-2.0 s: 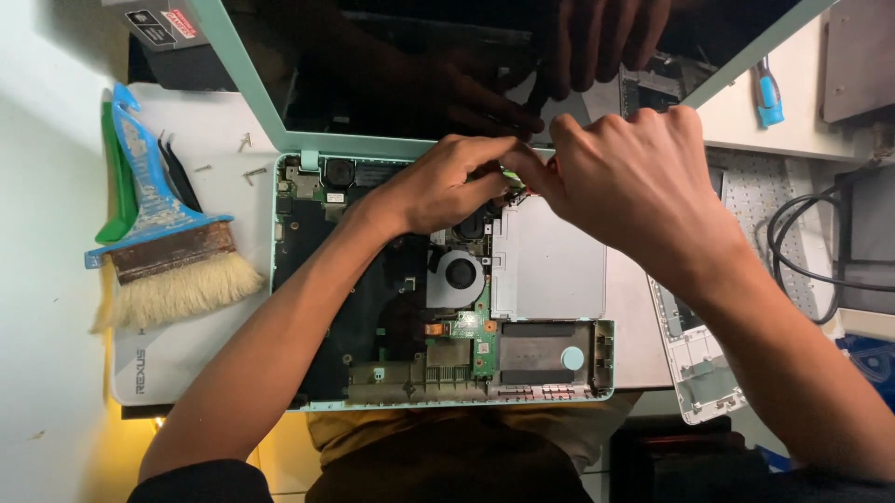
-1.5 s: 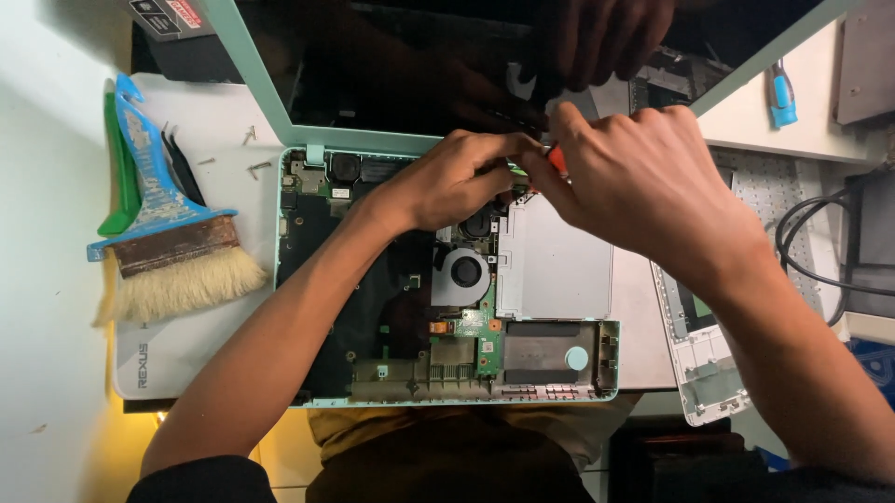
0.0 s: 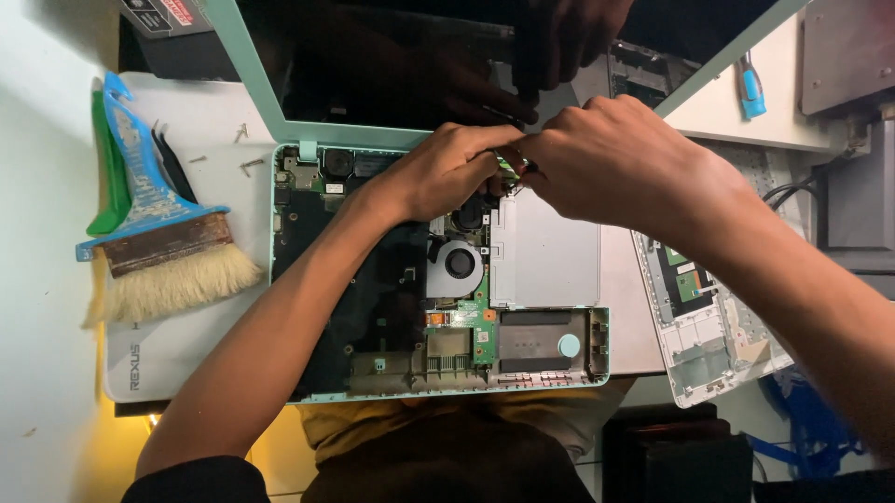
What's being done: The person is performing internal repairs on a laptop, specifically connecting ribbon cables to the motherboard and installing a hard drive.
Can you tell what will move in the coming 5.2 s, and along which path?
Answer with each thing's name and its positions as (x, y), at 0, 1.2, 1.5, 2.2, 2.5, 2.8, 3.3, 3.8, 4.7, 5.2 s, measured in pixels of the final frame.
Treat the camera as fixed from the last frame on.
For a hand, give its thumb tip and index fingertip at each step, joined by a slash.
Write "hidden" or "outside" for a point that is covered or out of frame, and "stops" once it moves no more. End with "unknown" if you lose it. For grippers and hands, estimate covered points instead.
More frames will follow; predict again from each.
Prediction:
orange and black screwdriver: (529, 166) (559, 173) (680, 201) (628, 230) (635, 220) (630, 223) (602, 227) stops
hard drive in metal caddy: hidden hidden hidden (697, 214) (697, 214) (697, 214) (678, 186) (671, 167) (507, 248) (532, 261)
left hand: (499, 157)/(523, 168) (503, 169)/(528, 156) (539, 293)/(542, 219) (518, 230)/(523, 227) (512, 190)/(465, 183) (515, 187)/(486, 180) (510, 193)/(478, 186) unknown
right hand: (535, 157)/(559, 159) (555, 181)/(559, 158) (649, 180)/(663, 169) (599, 213)/(620, 200) (618, 211)/(640, 188) (617, 221)/(634, 198) (657, 192)/(726, 180) (650, 181)/(712, 152) (504, 292)/(520, 201) (534, 313)/(554, 211)

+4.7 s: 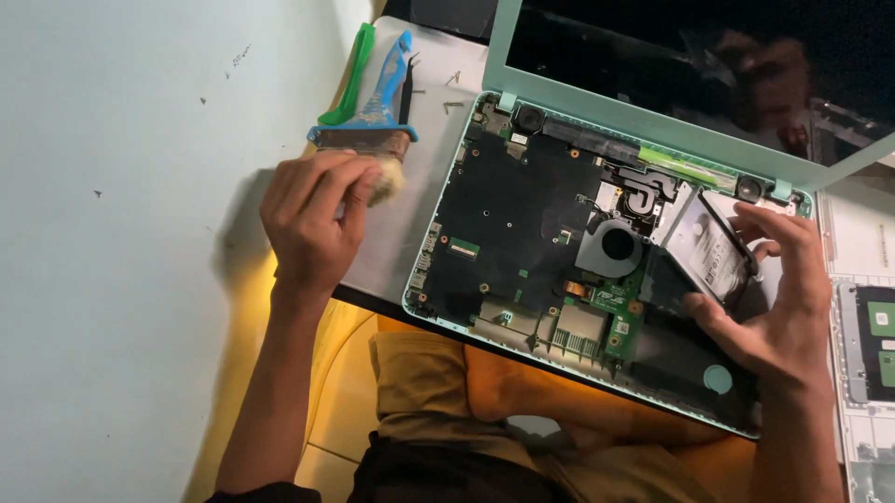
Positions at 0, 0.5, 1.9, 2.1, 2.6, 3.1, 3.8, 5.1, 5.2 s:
hard drive in metal caddy: (710, 251) (756, 253) (716, 369) (718, 372) (742, 315) (727, 357) (708, 367) (700, 356) (701, 356)
left hand: (374, 169)/(371, 167) (401, 178)/(402, 176) (610, 342)/(630, 287) (611, 343)/(630, 290) (701, 379)/(684, 320) (739, 311)/(736, 326) (625, 295)/(640, 277) (600, 313)/(635, 275) (601, 313)/(636, 276)
right hand: (686, 301)/(742, 208) (737, 312)/(796, 212) (706, 433)/(722, 339) (710, 434)/(723, 345) (682, 345)/(778, 299) (726, 397)/(779, 304) (713, 422)/(720, 349) (717, 411)/(710, 361) (718, 413)/(713, 364)

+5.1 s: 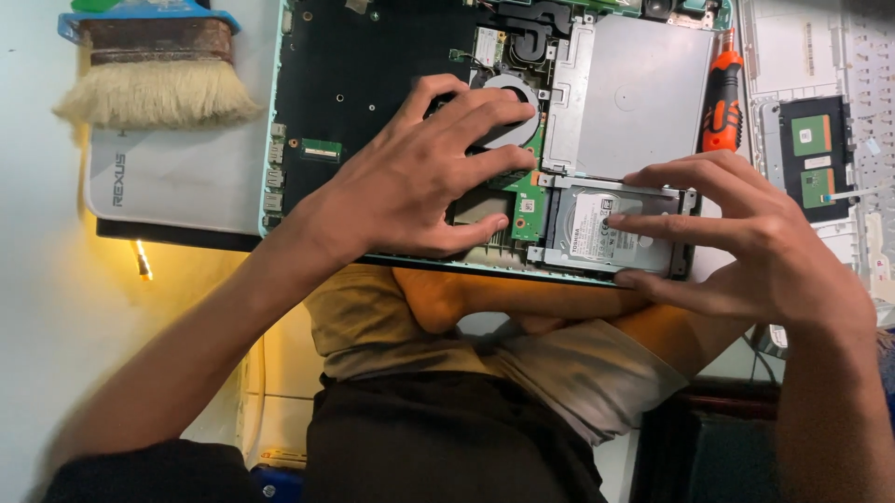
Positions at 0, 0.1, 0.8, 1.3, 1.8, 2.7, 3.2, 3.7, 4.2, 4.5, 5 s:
left hand: (497, 211)/(519, 159) (497, 211)/(520, 160) (499, 213)/(519, 162) (507, 219)/(521, 161) (512, 221)/(524, 160) (513, 222)/(538, 183) (510, 225)/(533, 166) (510, 221)/(529, 166) (536, 184)/(531, 172) (535, 181)/(534, 173) (495, 215)/(530, 179)
right hand: (635, 280)/(619, 233) (636, 282)/(623, 235) (630, 287)/(629, 243) (628, 285)/(618, 244) (616, 270)/(601, 233) (581, 279)/(565, 228) (586, 277)/(574, 236) (651, 246)/(690, 231) (631, 253)/(676, 243) (629, 252)/(674, 234) (607, 249)/(669, 231)

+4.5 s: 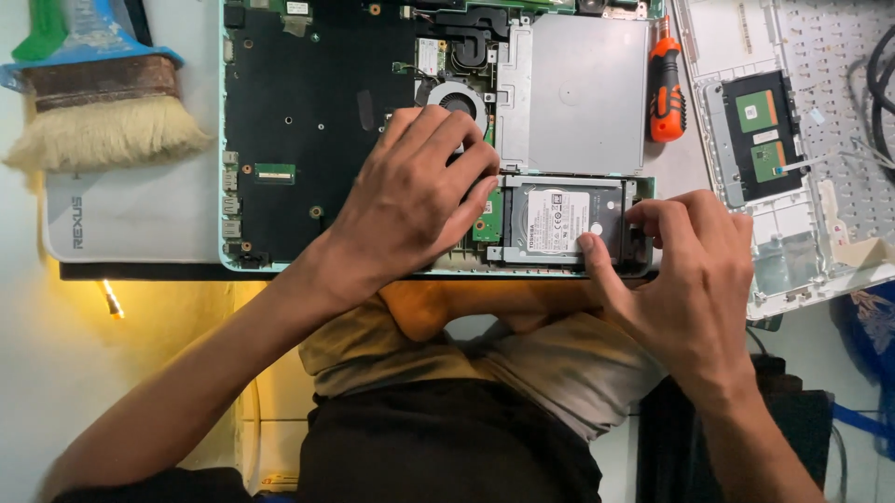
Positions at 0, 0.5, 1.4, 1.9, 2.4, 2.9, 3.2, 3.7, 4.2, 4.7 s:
orange and black screwdriver: (666, 87) (666, 87) (665, 85) (639, 45) outside outside outside outside outside outside
hard drive in metal caddy: (565, 222) (562, 223) (549, 210) stops
left hand: (490, 175)/(488, 167) (454, 211)/(483, 173) (433, 189)/(436, 152) outside outside unknown
right hand: (593, 239)/(634, 219) (570, 237)/(630, 216) (676, 93)/(701, 60) (625, 60)/outside (491, 8)/outside outside outside outside outside outside

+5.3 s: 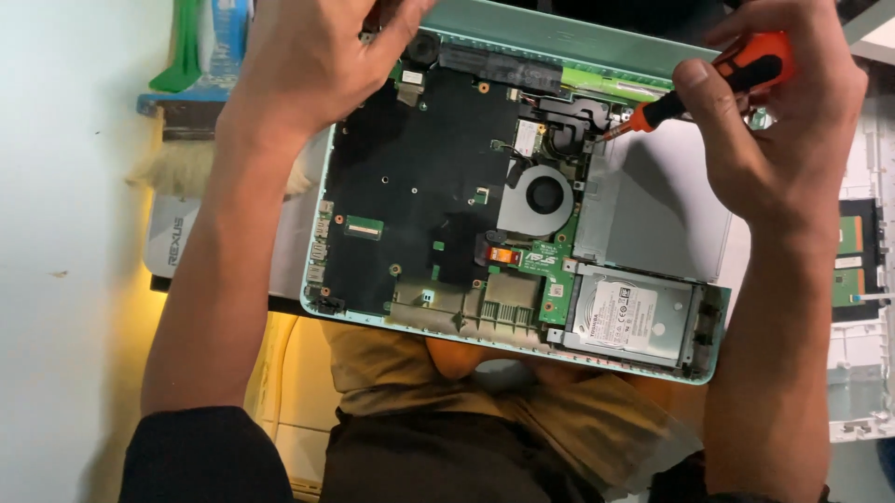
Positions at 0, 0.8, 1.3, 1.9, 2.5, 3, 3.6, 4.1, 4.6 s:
orange and black screwdriver: (696, 94) (683, 114) (717, 91) (681, 73) (663, 66) (643, 73) (642, 74) (649, 82) (648, 80)
left hand: outside/(398, 4) (439, 100)/(427, 58) (413, 74)/(415, 62) (418, 54)/(400, 50) (425, 42)/(411, 37) (410, 36)/(398, 29) (401, 25)/(407, 16) (410, 30)/(416, 16) outside
right hand: (686, 70)/(727, 38) (668, 95)/(690, 67) (722, 59)/(757, 31) (695, 43)/(720, 2) (676, 37)/(703, 13) (654, 44)/(678, 3) (654, 43)/(673, 9) (657, 60)/(686, 24) (652, 59)/(677, 27)

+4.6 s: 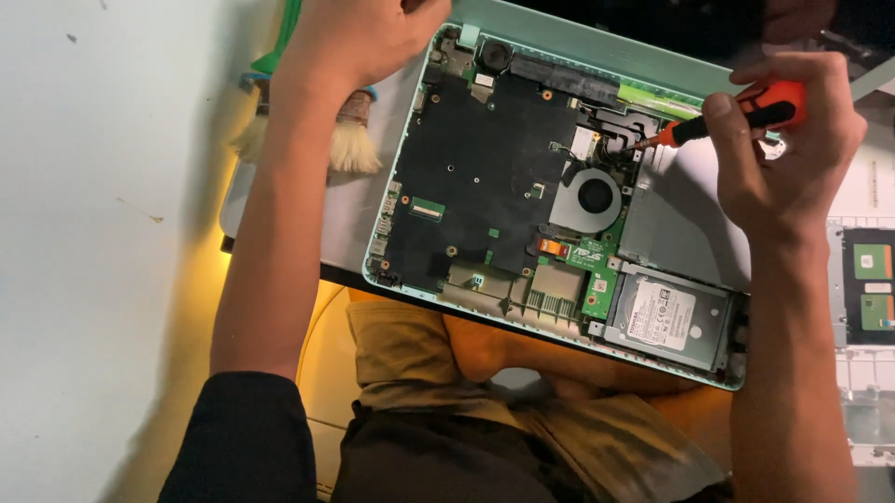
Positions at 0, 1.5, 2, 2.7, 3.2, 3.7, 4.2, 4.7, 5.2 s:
orange and black screwdriver: (716, 120) (725, 111) (721, 109) (719, 122) (735, 121) (691, 189) (733, 235) (699, 280) (668, 292)
right hand: (721, 103)/(750, 77) (740, 86)/(762, 58) (734, 88)/(770, 59) (727, 98)/(760, 74) (737, 99)/(775, 75) (678, 186)/(689, 140) (718, 219)/(754, 169) (680, 278)/(722, 256) (638, 288)/(678, 273)

